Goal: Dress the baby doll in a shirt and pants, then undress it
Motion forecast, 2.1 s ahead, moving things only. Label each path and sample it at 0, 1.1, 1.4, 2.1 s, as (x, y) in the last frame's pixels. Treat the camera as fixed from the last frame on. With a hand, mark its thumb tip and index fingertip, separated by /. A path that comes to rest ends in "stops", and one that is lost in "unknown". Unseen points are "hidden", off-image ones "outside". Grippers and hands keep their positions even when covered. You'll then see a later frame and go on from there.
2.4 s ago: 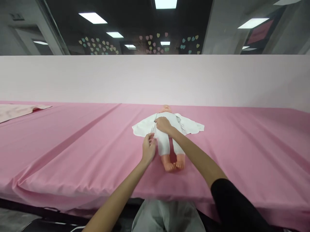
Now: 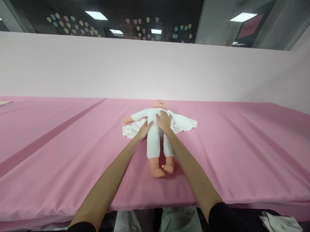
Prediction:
baby doll with white cloth body: (158, 125) (155, 123) (141, 122) (116, 121)
white baby shirt with green print: (177, 124) (174, 124) (165, 126) (162, 126)
right hand: (158, 114)/(159, 111) (176, 123)/(183, 117) (177, 124)/(184, 119) (179, 121)/(181, 120)

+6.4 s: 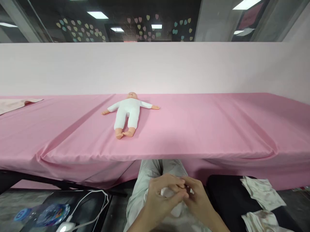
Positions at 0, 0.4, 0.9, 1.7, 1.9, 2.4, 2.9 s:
white baby shirt with green print: (170, 200) (174, 198) (160, 210) (159, 157) (162, 157) (165, 174) (159, 161)
left hand: (187, 193)/(184, 191) (179, 197)/(171, 203) (141, 191)/(135, 201) (127, 152)/(140, 147) (127, 156)/(138, 146) (138, 161)/(137, 160) (170, 175)/(168, 155)
right hand: (178, 186)/(174, 189) (176, 198)/(176, 198) (198, 195)/(187, 203) (204, 145)/(196, 146) (206, 144)/(201, 145) (193, 145)/(198, 153) (166, 161)/(168, 148)

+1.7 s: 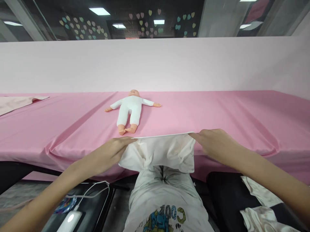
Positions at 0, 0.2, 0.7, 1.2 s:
white baby shirt with green print: (160, 152) (162, 152) (165, 167) (159, 155)
left hand: (129, 146)/(141, 142) (129, 151)/(139, 141) (140, 155)/(138, 154) (170, 168)/(168, 150)
right hand: (203, 141)/(196, 142) (206, 140)/(200, 141) (193, 141)/(198, 148) (166, 155)/(168, 143)

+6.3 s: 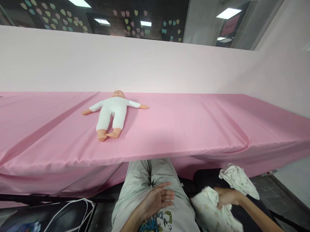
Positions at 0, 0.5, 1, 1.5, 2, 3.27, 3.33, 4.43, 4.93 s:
white baby shirt with yellow print: (218, 209) (209, 84) (190, 114) (187, 106) (136, 61) (139, 82) (138, 83) (144, 94) (142, 99)
white baby pants with yellow print: (206, 203) (189, 96) (195, 117) stops
left hand: (165, 186)/(171, 184) (166, 188)/(170, 184) (164, 188)/(169, 185) (174, 178)/(177, 174) (140, 91)/(136, 86) unknown
right hand: (217, 209)/(213, 200) (202, 105)/(194, 100) (192, 121)/(193, 116) (193, 98)/(191, 99) (158, 51)/(159, 55) (160, 83)/(159, 80) (158, 84)/(156, 81) (163, 97)/(158, 97) (166, 99)/(162, 100)

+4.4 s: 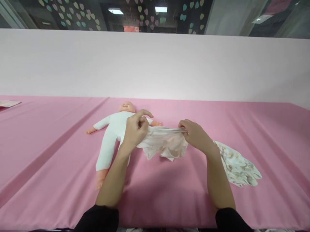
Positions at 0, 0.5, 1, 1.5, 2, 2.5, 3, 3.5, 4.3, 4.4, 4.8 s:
baby doll with white cloth body: (118, 128) (118, 128) (118, 128) (118, 128) (118, 128) (118, 128) (118, 130) (152, 131) (171, 138) stops
white baby shirt with yellow print: (164, 141) (159, 145) (174, 128) (188, 182) (172, 152) (169, 142) (145, 143) stops
left hand: (145, 125)/(154, 118) (149, 129)/(156, 126) (122, 123)/(131, 116) (121, 138)/(121, 139) (145, 129)/(146, 129) (142, 122)/(141, 121) (117, 126)/(115, 128) (149, 134)/(144, 124) (168, 143)/(163, 133) (168, 144)/(162, 133) (168, 145)/(163, 136)
right hand: (189, 133)/(182, 133) (192, 128)/(186, 129) (234, 112)/(233, 105) unknown

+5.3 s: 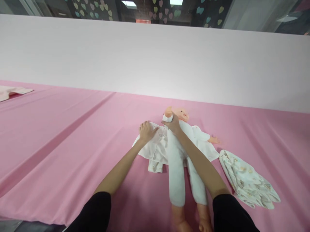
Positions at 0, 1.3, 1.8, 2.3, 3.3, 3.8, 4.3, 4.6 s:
baby doll with white cloth body: (182, 143) (181, 148) (179, 145) (175, 147) (175, 149) (177, 149) (179, 150) (177, 148)
white baby shirt with yellow print: (156, 147) (156, 145) (157, 138) (160, 136) (160, 136) (168, 137) stops
left hand: (158, 129)/(152, 123) (152, 124)/(152, 120) (167, 118)/(167, 122) (170, 115)/(170, 119) (175, 130)/(178, 129) (193, 152)/(206, 143) (195, 140)/(194, 140) (198, 141)/(198, 132)
right hand: (161, 120)/(165, 117) (167, 128)/(163, 123) (188, 121)/(187, 128) (182, 121)/(182, 128) (183, 122)/(182, 126) unknown

